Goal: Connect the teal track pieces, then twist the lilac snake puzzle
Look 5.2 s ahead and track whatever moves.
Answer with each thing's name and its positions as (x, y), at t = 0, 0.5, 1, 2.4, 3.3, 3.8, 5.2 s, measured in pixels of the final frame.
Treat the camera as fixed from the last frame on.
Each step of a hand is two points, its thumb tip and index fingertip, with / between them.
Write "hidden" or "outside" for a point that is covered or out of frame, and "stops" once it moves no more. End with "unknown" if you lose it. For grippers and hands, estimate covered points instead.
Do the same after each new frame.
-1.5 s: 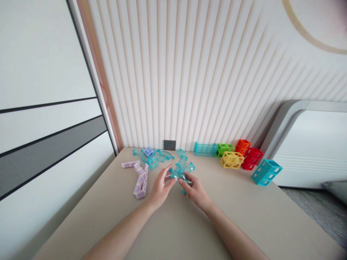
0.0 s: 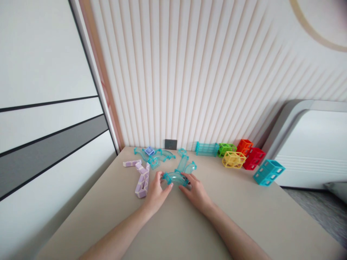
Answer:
teal curved track piece: (176, 178) (176, 181) (175, 181) (176, 182) (177, 184) stops
teal curved track piece: (190, 167) (190, 167) (190, 167) (191, 170) (185, 174) (191, 169) (175, 173)
left hand: (171, 182)/(166, 174) (168, 189)/(167, 180) (168, 187)/(166, 178) (167, 186)/(165, 175) (169, 188)/(167, 175) (171, 185)/(169, 171) (164, 173)/(164, 170)
right hand: (181, 186)/(179, 174) (181, 187)/(178, 176) (181, 187)/(182, 173) (191, 179)/(193, 175) (187, 177)/(188, 169) (185, 181)/(188, 175) (182, 185)/(182, 171)

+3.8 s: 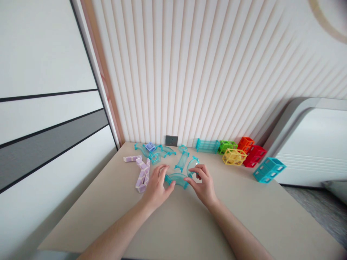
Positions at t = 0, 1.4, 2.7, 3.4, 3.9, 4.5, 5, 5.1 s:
teal curved track piece: (191, 165) (176, 169) (178, 174) stops
left hand: (172, 181)/(170, 167) (165, 169)/(165, 166) (170, 179)/(167, 166) (168, 183)/(166, 168) (170, 182)/(166, 168) (171, 179)/(167, 172) stops
right hand: (186, 177)/(189, 171) (183, 181)/(183, 167) (184, 180)/(184, 171) (183, 183)/(183, 171) (184, 181)/(183, 172) (183, 182)/(187, 167) stops

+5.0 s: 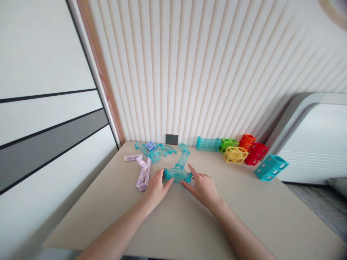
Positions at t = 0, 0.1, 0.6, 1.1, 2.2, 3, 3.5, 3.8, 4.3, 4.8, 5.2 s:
left hand: (171, 177)/(167, 172) (171, 178)/(167, 171) (171, 178)/(167, 171) (171, 178)/(167, 171) (169, 181)/(166, 177) stops
right hand: (183, 181)/(188, 164) (182, 181)/(188, 165) (183, 181)/(188, 170) (184, 182)/(190, 180) (185, 184)/(190, 183) (186, 184)/(191, 184) (187, 184)/(191, 184) (187, 184)/(192, 184) (200, 174)/(196, 173) unknown

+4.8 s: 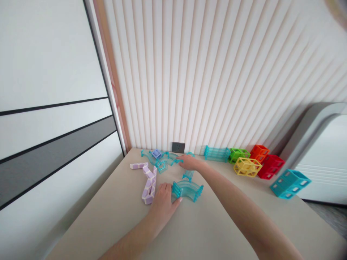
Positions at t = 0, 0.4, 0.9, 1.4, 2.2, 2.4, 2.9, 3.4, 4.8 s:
teal curved track piece: (174, 157) (174, 157) (176, 156) (172, 149) (177, 149) (178, 150) (175, 152) (177, 150) (231, 189)
small purple cube block: (157, 154) (157, 154) (160, 154) (161, 153) (166, 155) stops

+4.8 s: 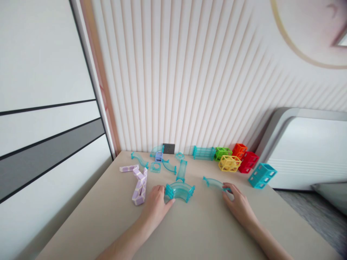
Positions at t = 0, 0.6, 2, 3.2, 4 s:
teal curved track piece: (180, 191) (206, 191) (208, 163) stops
teal curved track piece: (181, 188) (207, 188) (209, 160) (206, 161) (206, 161)
teal curved track piece: (216, 183) (244, 203) (243, 201) (181, 196) (182, 196)
left hand: (170, 197)/(167, 193) (195, 196)/(190, 190) (201, 166)/(196, 165) (176, 199)/(178, 187) (174, 200)/(177, 192)
right hand: (224, 192)/(222, 188) (255, 216)/(253, 213) (254, 216)/(250, 212) (193, 207)/(188, 204) (175, 165)/(172, 161)

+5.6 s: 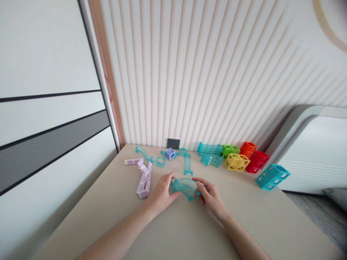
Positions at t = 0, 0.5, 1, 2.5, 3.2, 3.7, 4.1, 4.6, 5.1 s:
left hand: (178, 192)/(175, 173) (177, 189)/(178, 178) (176, 191)/(178, 181) (173, 191)/(173, 178) (174, 191)/(172, 185) stops
right hand: (196, 181)/(191, 179) (191, 192)/(192, 181) (192, 197)/(192, 186) (192, 194)/(194, 183) (192, 194)/(194, 180) (192, 174)/(191, 170) (186, 149)/(184, 151) (178, 154)/(175, 151) (174, 155)/(173, 150)

